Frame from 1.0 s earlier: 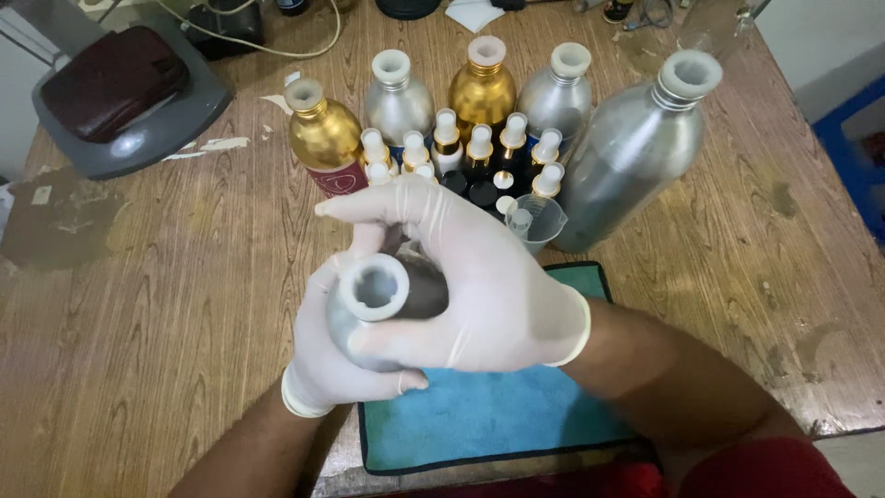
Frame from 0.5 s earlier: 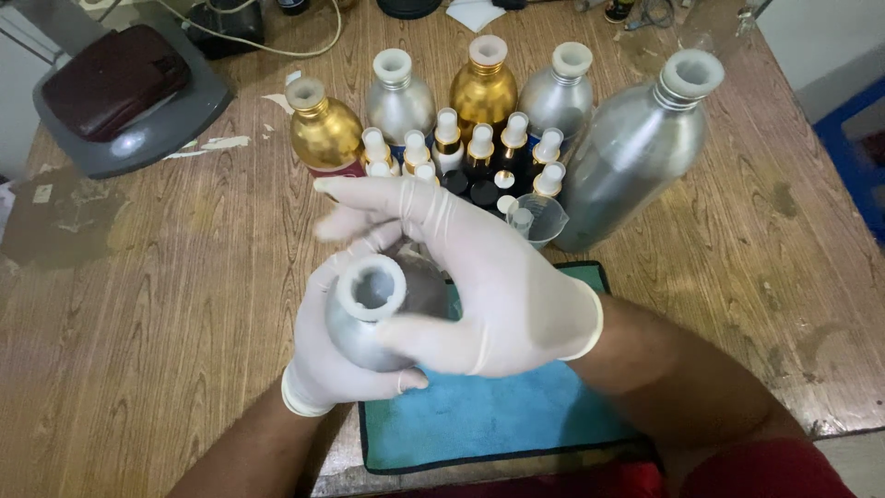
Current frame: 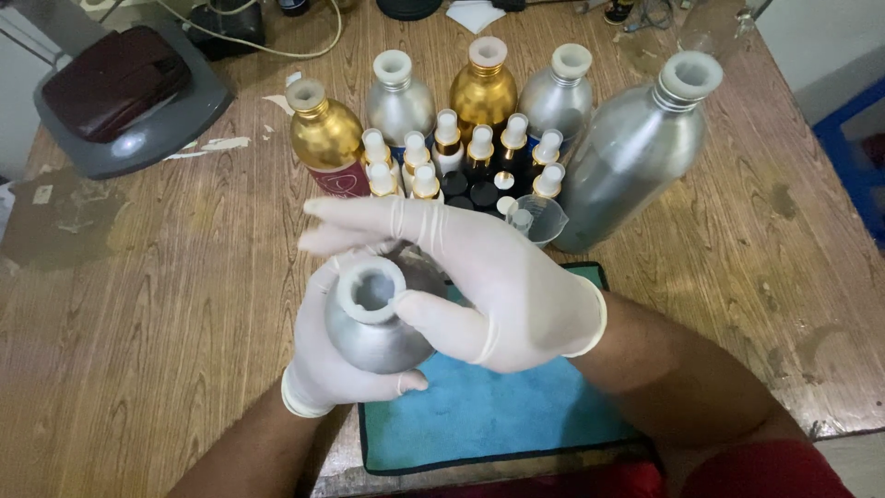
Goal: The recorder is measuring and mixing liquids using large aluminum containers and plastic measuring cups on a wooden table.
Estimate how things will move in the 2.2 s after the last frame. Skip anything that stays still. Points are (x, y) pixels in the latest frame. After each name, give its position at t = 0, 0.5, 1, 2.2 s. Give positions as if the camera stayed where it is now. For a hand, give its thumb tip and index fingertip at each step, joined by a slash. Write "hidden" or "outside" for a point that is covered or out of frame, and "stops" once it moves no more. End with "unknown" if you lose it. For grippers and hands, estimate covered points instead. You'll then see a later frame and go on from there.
left hand: (416, 392)/(380, 249) (415, 392)/(388, 249) (418, 389)/(395, 256) (418, 392)/(398, 275)
right hand: (394, 309)/(330, 199) (389, 314)/(337, 236) (389, 327)/(338, 266) (387, 345)/(351, 222)

